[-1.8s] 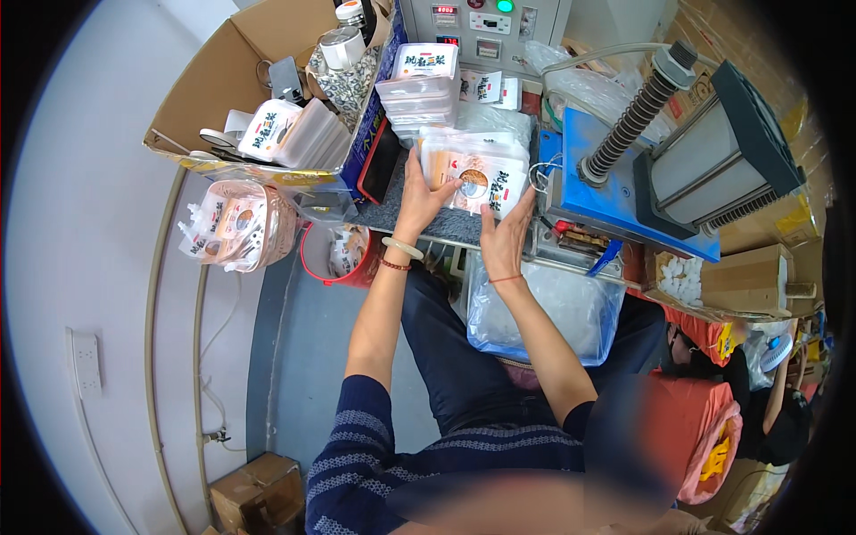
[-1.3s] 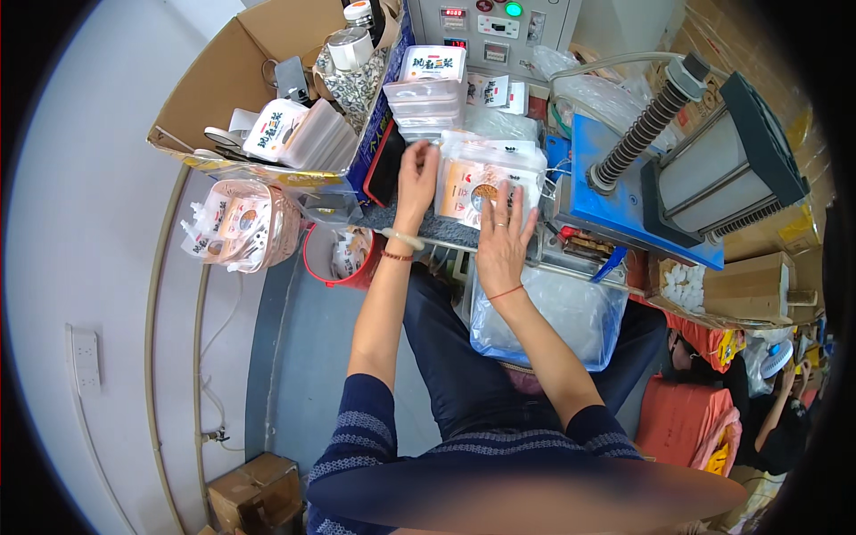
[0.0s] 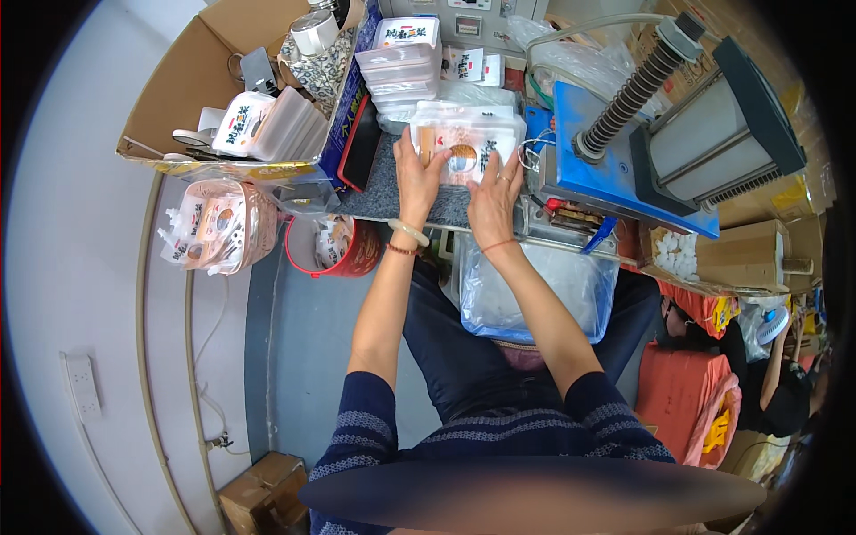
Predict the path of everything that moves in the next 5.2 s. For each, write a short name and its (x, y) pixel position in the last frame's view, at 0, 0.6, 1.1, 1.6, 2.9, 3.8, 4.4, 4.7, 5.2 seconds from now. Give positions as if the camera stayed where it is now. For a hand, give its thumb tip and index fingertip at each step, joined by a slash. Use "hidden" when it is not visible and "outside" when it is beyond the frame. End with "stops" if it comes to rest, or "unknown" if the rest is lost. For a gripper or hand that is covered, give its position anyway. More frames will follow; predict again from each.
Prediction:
stack of printed pouches: (465, 147) (469, 156) (469, 153) (488, 162) stops
blue bin with plastic liner: (538, 292) (538, 292) (538, 292) (538, 292) (509, 299) (535, 295) (552, 298) stops
left hand: (449, 154)/(409, 127) (491, 159)/(474, 117) (491, 160)/(475, 118) (522, 221)/(517, 183) (486, 320)/(485, 309) (509, 356)/(516, 316) (490, 175)/(487, 135) (497, 234)/(492, 195) (532, 277)/(532, 266)

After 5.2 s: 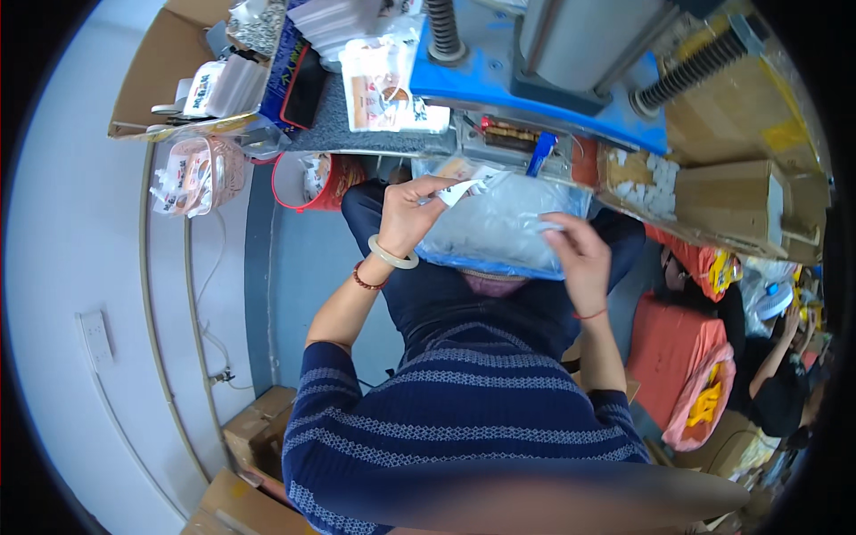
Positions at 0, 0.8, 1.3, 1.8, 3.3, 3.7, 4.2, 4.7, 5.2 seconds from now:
printed pouch: (461, 182) (507, 216) (512, 188) (512, 188) hidden hidden hidden hidden hidden
printed pouch: hidden hidden hidden (411, 144) (512, 189) (512, 189) (512, 189) hidden hidden
printed pouch: hidden hidden hidden hidden hidden (404, 132) (466, 183) (498, 240) (511, 185)
white plastic spout: (548, 225) (525, 154) hidden hidden hidden hidden hidden hidden hidden
left hand: (457, 196)/(458, 186) (506, 194)/(512, 192) (489, 176)/(493, 175) (409, 168)/(425, 149) (471, 163)/(474, 169) (404, 163)/(416, 139) (460, 195)/(460, 182) (496, 229)/(501, 228) (500, 173)/(504, 177)
right hand: (549, 235)/(548, 222) (568, 174)/(577, 156) (616, 166)/(623, 152) (622, 162)/(627, 143) (627, 168)/(629, 163) (625, 162)/(631, 154) (539, 216)/(540, 206) (529, 203)/(532, 189) (614, 181)/(622, 177)

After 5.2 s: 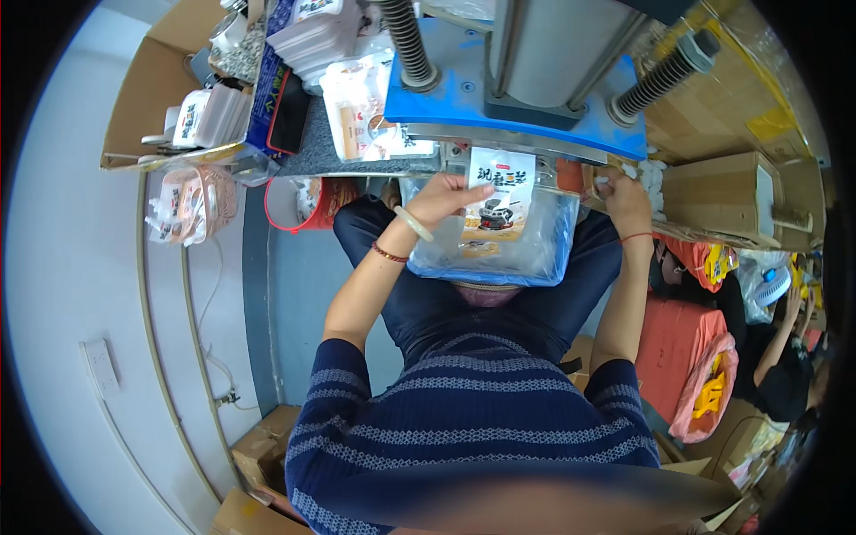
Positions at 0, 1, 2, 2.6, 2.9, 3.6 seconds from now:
printed pouch: (498, 198) (475, 231) hidden hidden hidden hidden
printed pouch: hidden (379, 156) (479, 232) (481, 206) (490, 215) (499, 199)
white plastic spout: hidden (498, 221) (518, 194) (508, 191) (514, 198) hidden
left hand: (486, 186)/(492, 190) (380, 178)/(397, 150) (480, 225)/(485, 223) (480, 211)/(485, 207) (485, 218)/(488, 214) (492, 180)/(499, 183)
right hand: (603, 184)/(611, 179) (503, 230)/(504, 213) (518, 208)/(518, 194) (513, 219)/(515, 205) (529, 194)/(529, 179) (616, 171)/(621, 164)

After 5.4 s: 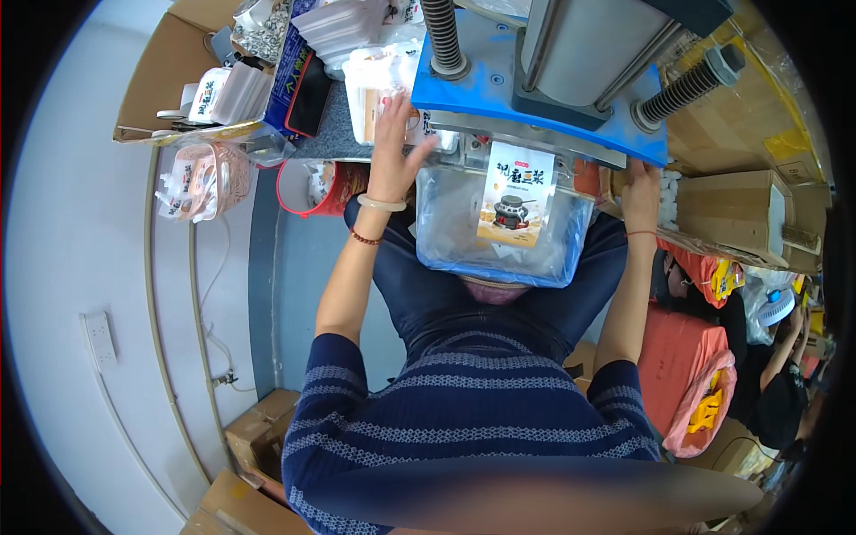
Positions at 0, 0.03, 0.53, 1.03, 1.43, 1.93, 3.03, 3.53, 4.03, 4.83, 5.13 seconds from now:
printed pouch: hidden hidden (467, 189) (502, 220) (512, 196) (512, 196) hidden hidden hidden hidden hidden
printed pouch: hidden hidden hidden hidden hidden (437, 168) (512, 197) (512, 197) hidden hidden hidden
printed pouch: hidden hidden hidden hidden hidden hidden hidden (457, 176) (492, 225) (509, 196) (512, 197)
white plastic spout: hidden hidden (509, 205) (522, 157) hidden hidden hidden hidden hidden hidden hidden
white plastic spout: hidden hidden hidden hidden hidden hidden hidden (523, 215) (520, 182) hidden hidden
left hand: (441, 148)/(432, 128) (433, 145)/(419, 113) (446, 204)/(457, 187) (497, 195)/(504, 196) (476, 165)/(481, 164) (425, 186)/(428, 171) (453, 149)/(445, 131) (437, 195)/(445, 175) (486, 218)/(490, 219) (501, 173)/(507, 173) (447, 143)/(441, 135)
right hand: (635, 172)/(634, 155) (634, 170)/(634, 156) (516, 218)/(520, 199) (563, 176)/(571, 159) (624, 163)/(626, 147) (564, 220)/(569, 206) (623, 158)/(629, 156) (530, 225)/(531, 211) (523, 186)/(526, 179) (619, 171)/(626, 166) (619, 188)/(618, 180)

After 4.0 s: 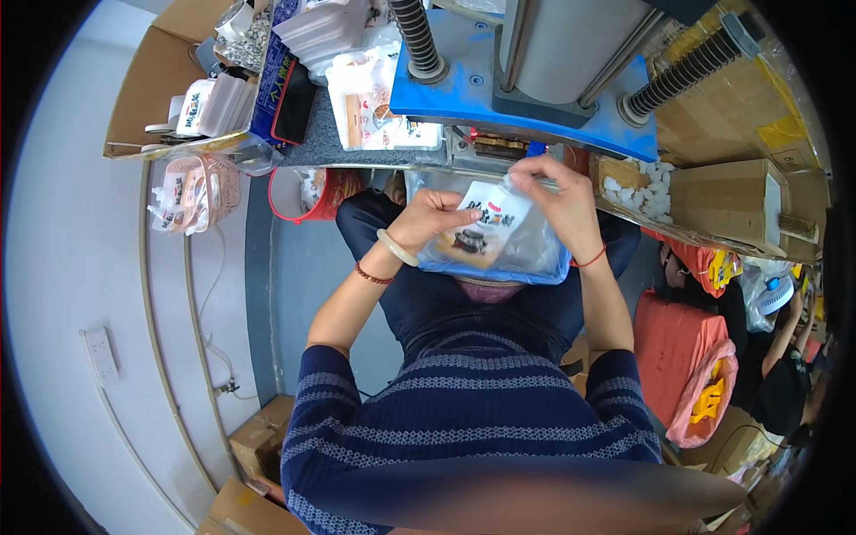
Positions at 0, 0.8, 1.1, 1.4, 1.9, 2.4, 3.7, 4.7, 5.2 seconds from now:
printed pouch: (484, 225) (501, 195) (504, 195) (504, 195) (504, 195) hidden hidden hidden hidden
printed pouch: hidden hidden hidden (398, 145) (463, 197) (496, 203) hidden hidden hidden
printed pouch: hidden hidden hidden hidden hidden hidden (480, 212) (499, 191) (499, 191)
printed pouch: hidden hidden hidden hidden hidden hidden hidden (402, 158) (457, 196)
white plastic spout: hidden hidden hidden hidden (519, 191) (509, 143) hidden hidden hidden
left hand: (478, 217)/(482, 219) (492, 171)/(499, 171) (437, 142)/(431, 135) (395, 174)/(408, 155) (464, 207)/(464, 194) (491, 178)/(497, 179) (477, 225)/(477, 223) (407, 181)/(414, 160) (462, 203)/(461, 189)
right hand: (515, 185)/(517, 177) (613, 167)/(619, 161) (613, 183)/(612, 175) (621, 179)/(623, 173) (521, 202)/(528, 179) (575, 170)/(581, 154) (519, 196)/(521, 179) (614, 166)/(622, 151) (507, 202)/(510, 177)

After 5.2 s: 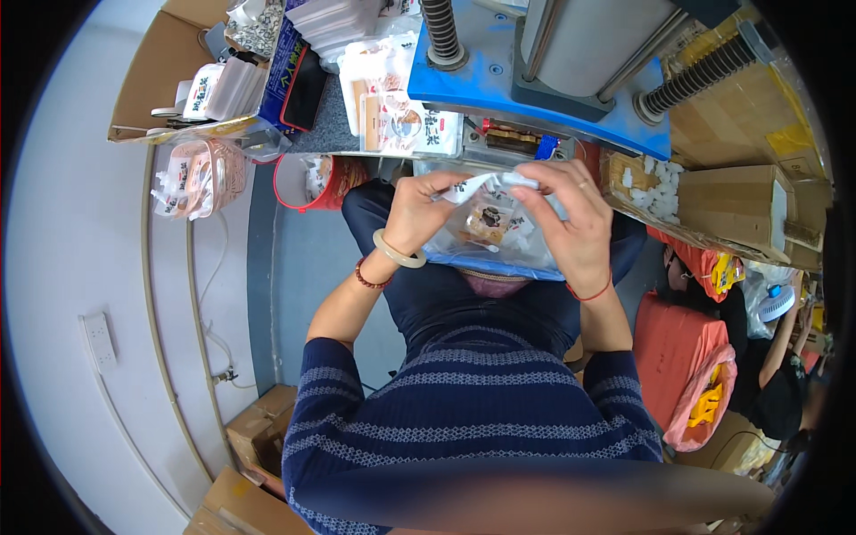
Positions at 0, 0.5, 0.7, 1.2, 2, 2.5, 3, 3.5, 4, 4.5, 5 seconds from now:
printed pouch: (471, 187) (510, 192) (514, 186) (514, 189) (514, 189) (514, 189) hidden hidden hidden hidden hidden
printed pouch: hidden hidden hidden (433, 154) (507, 192) (509, 189) (511, 187) (514, 185) (514, 185) hidden hidden
printed pouch: hidden hidden hidden hidden hidden hidden hidden hidden (466, 178) (504, 206) (512, 188)
white plastic spout: (516, 179) (525, 135) hidden hidden hidden hidden hidden hidden hidden hidden hidden
white plastic spout: hidden hidden hidden (566, 198) (521, 195) (537, 169) (520, 132) hidden hidden hidden hidden
white plastic spout: hidden hidden hidden hidden hidden hidden hidden hidden (522, 192) (522, 141) (522, 138)
left hand: (474, 195)/(473, 181) (515, 174)/(521, 173) (508, 174)/(515, 172) (421, 178)/(427, 160) (496, 184)/(504, 180) (500, 195)/(503, 188) (505, 164)/(513, 167) (440, 137)/(417, 95) (457, 189)/(460, 177) (504, 180)/(513, 182) (430, 125)/(412, 101)
right hand: (522, 195)/(527, 170) (610, 169)/(616, 164) (623, 171)/(630, 169) (574, 208)/(577, 193) (524, 208)/(522, 194) (546, 177)/(546, 163) (619, 168)/(627, 158) (623, 159)/(628, 146) (526, 205)/(529, 186) (585, 168)/(593, 153) (643, 153)/(653, 136)

